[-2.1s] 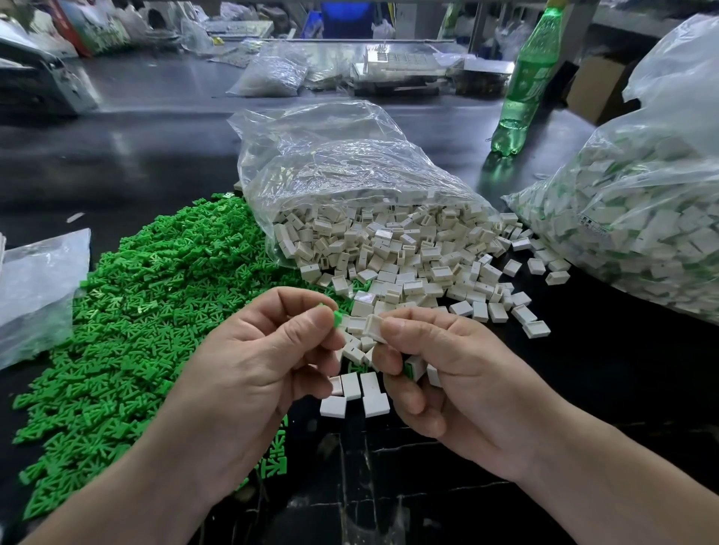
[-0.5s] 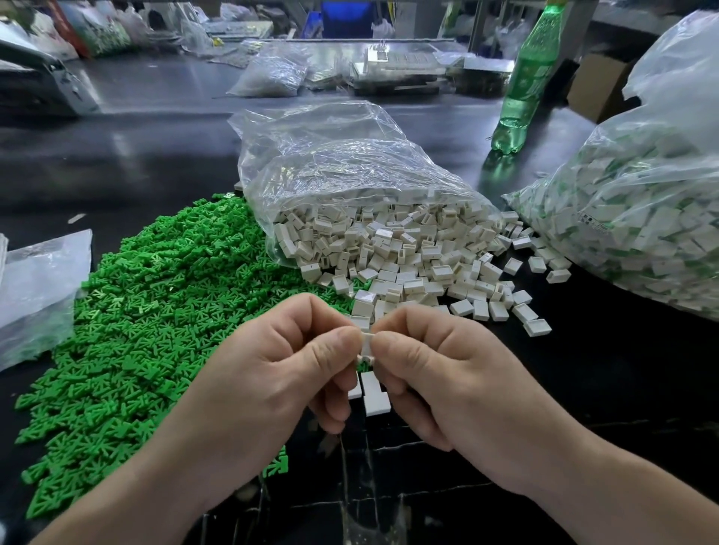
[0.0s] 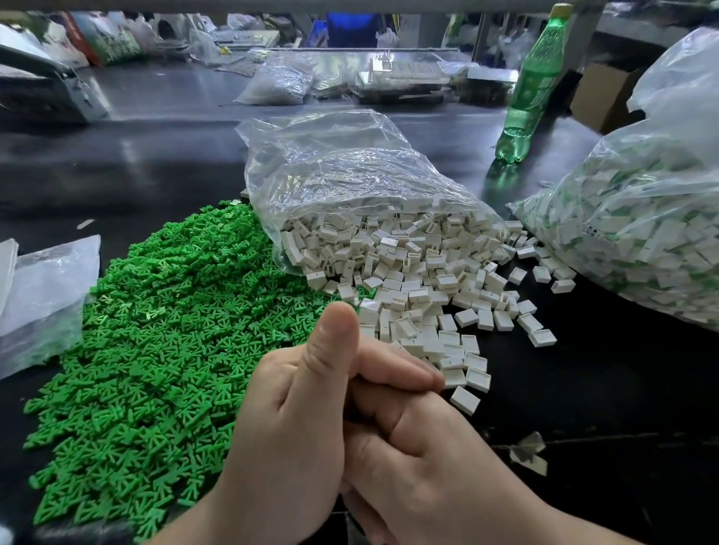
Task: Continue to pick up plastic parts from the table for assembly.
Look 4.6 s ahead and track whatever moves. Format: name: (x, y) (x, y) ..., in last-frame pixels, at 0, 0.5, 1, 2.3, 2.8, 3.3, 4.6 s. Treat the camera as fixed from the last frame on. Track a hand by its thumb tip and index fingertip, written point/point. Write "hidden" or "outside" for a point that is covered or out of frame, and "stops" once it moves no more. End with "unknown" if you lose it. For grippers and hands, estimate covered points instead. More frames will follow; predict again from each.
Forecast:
white plastic housing: (382, 354) (391, 356) (400, 357) hidden hidden hidden hidden
white plastic housing: hidden hidden hidden (380, 352) (398, 333) (383, 341) (376, 339)
bunch of assembled white-and-green parts: hidden (419, 401) (427, 388) (426, 393) (441, 377) (431, 384) hidden

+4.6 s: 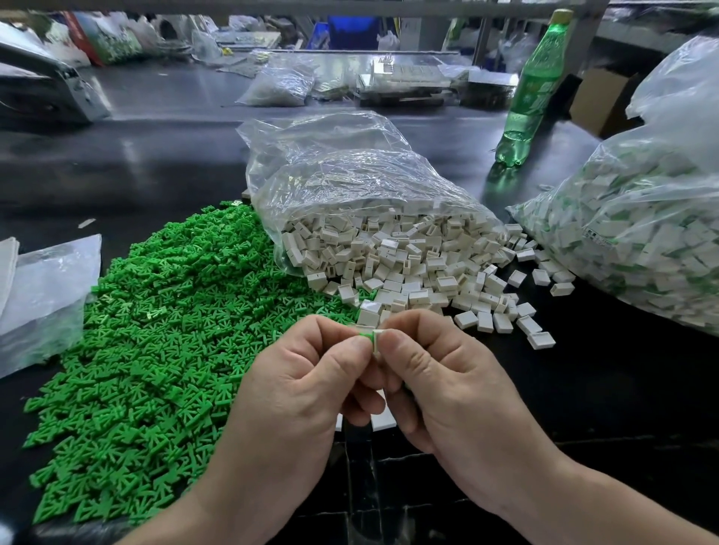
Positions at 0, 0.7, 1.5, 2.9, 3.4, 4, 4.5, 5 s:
white plastic housing: (376, 340) (381, 345) (388, 350) hidden hidden hidden hidden hidden
green plastic clip: (366, 336) (371, 342) (377, 350) hidden hidden hidden hidden hidden
white plastic housing: (333, 422) (333, 422) (333, 422) hidden hidden (383, 342) (379, 345) (376, 340)
green plastic clip: hidden hidden hidden hidden hidden hidden (313, 318) (362, 338)
left hand: (371, 345)/(377, 362) (338, 317)/(414, 391) (382, 366)/(372, 342) (353, 353)/(350, 338) (389, 364)/(368, 351) (304, 354)/(300, 347) (297, 317)/(315, 318) (355, 350)/(358, 337)
right hand: (381, 339)/(371, 355) (319, 400)/(286, 401) (383, 342)/(390, 371) (397, 372)/(383, 348) (372, 341)/(371, 366) (385, 351)/(375, 337) (378, 353)/(368, 344) (377, 339)/(369, 362)

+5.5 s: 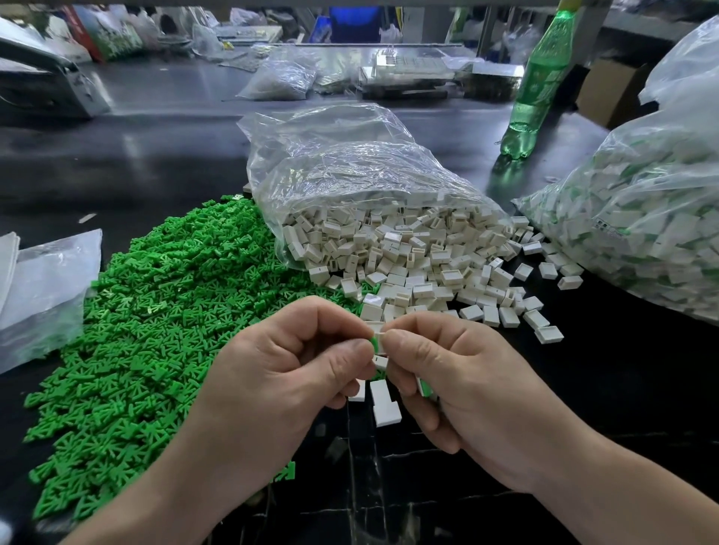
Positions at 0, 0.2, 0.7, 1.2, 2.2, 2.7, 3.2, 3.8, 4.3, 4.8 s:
white plastic housing: (380, 339) (377, 342) (381, 353) (380, 343) (380, 339) (380, 337) (434, 352) hidden hidden hidden
green plastic clip: (373, 344) (373, 347) (372, 354) (367, 341) (369, 340) (369, 339) (428, 365) hidden hidden hidden
white plastic housing: hidden hidden hidden hidden hidden hidden (339, 378) (352, 336) (377, 338) (402, 341)
bunch of assembled white-and-green parts: (426, 389) (424, 394) (432, 398) (434, 396) (426, 400) (426, 396) (454, 378) (422, 406) (422, 403) (447, 392)
left hand: (369, 356)/(374, 342) (382, 354)/(374, 338) (373, 344)/(405, 327) (363, 322)/(411, 317) (381, 341)/(397, 319) (385, 356)/(374, 338) (348, 370)/(331, 330) (370, 359)/(352, 336) (389, 365)/(379, 350) (319, 346)/(314, 330)
right hand: (381, 338)/(378, 362) (379, 341)/(368, 361) (383, 346)/(351, 355) (388, 335)/(372, 362) (378, 329)/(348, 348) (382, 341)/(387, 374) (407, 336)/(406, 316) (358, 348)/(353, 361) (368, 341)/(371, 370) (412, 369)/(373, 320)

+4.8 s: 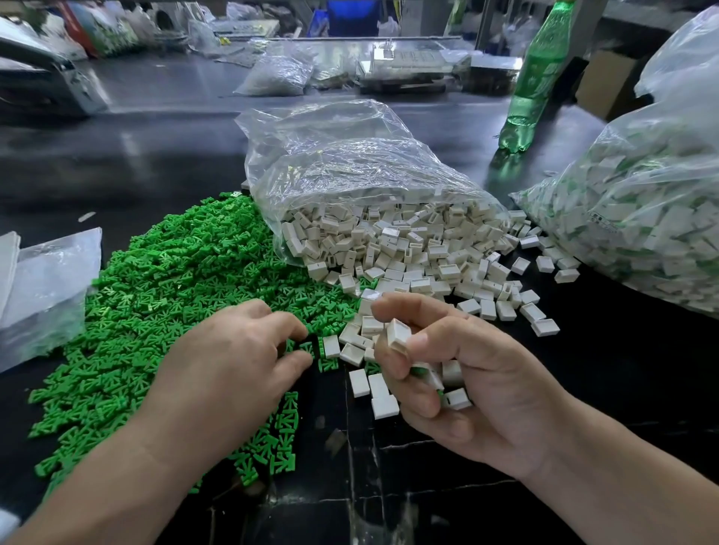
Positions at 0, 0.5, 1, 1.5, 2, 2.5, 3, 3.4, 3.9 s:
white plastic housing: (399, 335) (376, 334) (376, 339) (378, 324) (378, 336) (365, 341) (382, 339) (395, 338) (413, 336)
green plastic clip: hidden hidden (360, 325) (363, 321) (366, 336) hidden hidden hidden (399, 336)
bunch of assembled white-and-green parts: (443, 383) (431, 392) (423, 394) (425, 387) (418, 393) (411, 399) (415, 397) (418, 395) (441, 382)
left hand: (318, 341)/(313, 325) (331, 335)/(317, 337) (345, 331)/(352, 330) (349, 323)/(359, 334) (369, 327)/(369, 349) (349, 304)/(360, 337) (343, 299)/(418, 371) (367, 319)/(376, 302) (366, 334)/(362, 328)
right hand: (408, 362)/(370, 314) (371, 347)/(372, 332) (369, 343)/(356, 346) (379, 327)/(370, 336) (376, 333)/(364, 354) (364, 341)/(357, 365) (310, 397)/(280, 378) (370, 333)/(368, 359) (409, 338)/(400, 338)

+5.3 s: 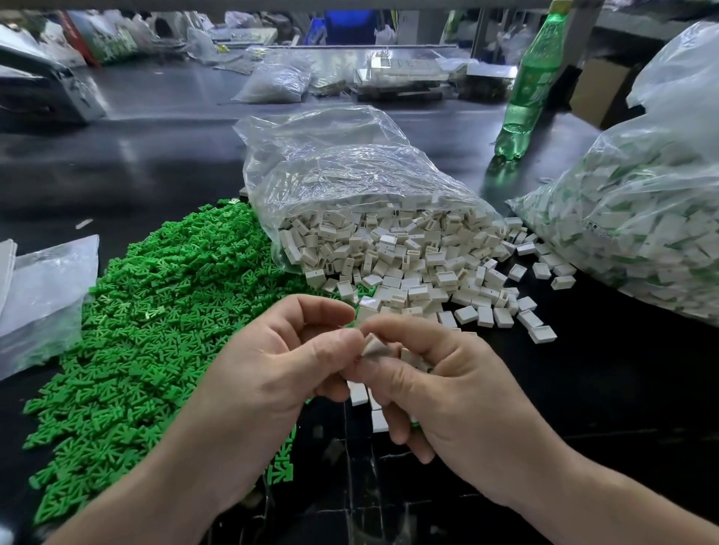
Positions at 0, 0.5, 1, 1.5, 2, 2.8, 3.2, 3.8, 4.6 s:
white plastic housing: (374, 347) (389, 331) (389, 348) (384, 344) (371, 347) (372, 362) hidden hidden hidden
green plastic clip: hidden hidden hidden (353, 336) (360, 341) (364, 367) hidden hidden hidden
bunch of assembled white-and-green parts: (413, 362) (432, 390) (435, 389) (436, 391) (422, 406) (428, 416) (432, 416) (437, 423) (439, 426)
left hand: (357, 341)/(353, 318) (332, 369)/(303, 355) (326, 372)/(309, 370) (342, 344)/(350, 330) (355, 343)/(354, 336) (376, 345)/(400, 344) (388, 360)/(402, 342) (375, 354)/(408, 338) (377, 353)/(402, 341)
right hand: (354, 358)/(340, 336) (383, 343)/(361, 335) (380, 337)/(372, 338) (380, 349)/(362, 339) (370, 350)/(369, 369) (372, 356)/(361, 377) (377, 346)/(363, 372) (379, 350)/(369, 374) (378, 351)/(363, 372)

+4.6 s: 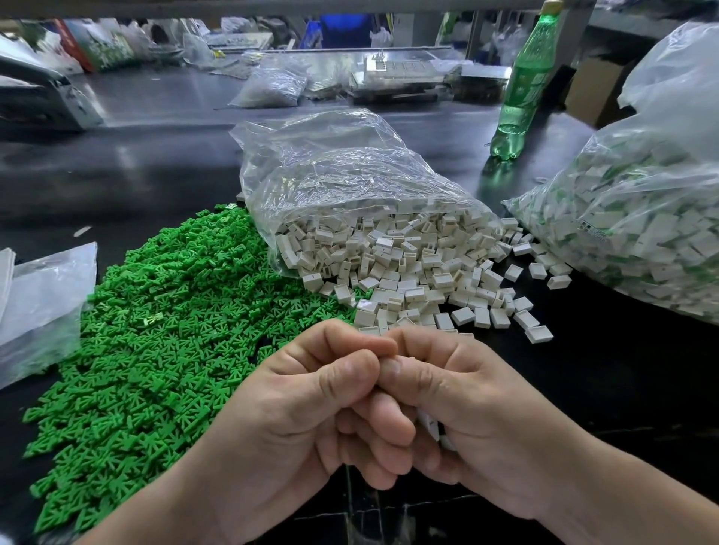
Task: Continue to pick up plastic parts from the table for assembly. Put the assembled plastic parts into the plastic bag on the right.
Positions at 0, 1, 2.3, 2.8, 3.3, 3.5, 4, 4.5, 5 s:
white plastic housing: hidden hidden (359, 400) (370, 395) (364, 377) (360, 350) (385, 307) (373, 329) (360, 331)
bunch of assembled white-and-green parts: (434, 428) (433, 416) (478, 342) hidden hidden hidden hidden hidden hidden
left hand: (372, 356)/(397, 345) (370, 360)/(389, 339) (370, 418)/(345, 416) (388, 423)/(362, 417) (381, 391)/(356, 392) (375, 366)/(346, 369) (324, 355)/(305, 354) (339, 371)/(315, 373) (332, 336)/(328, 335)
right hand: (372, 355)/(359, 376) (380, 339)/(372, 368) (443, 281)/(453, 293) unknown

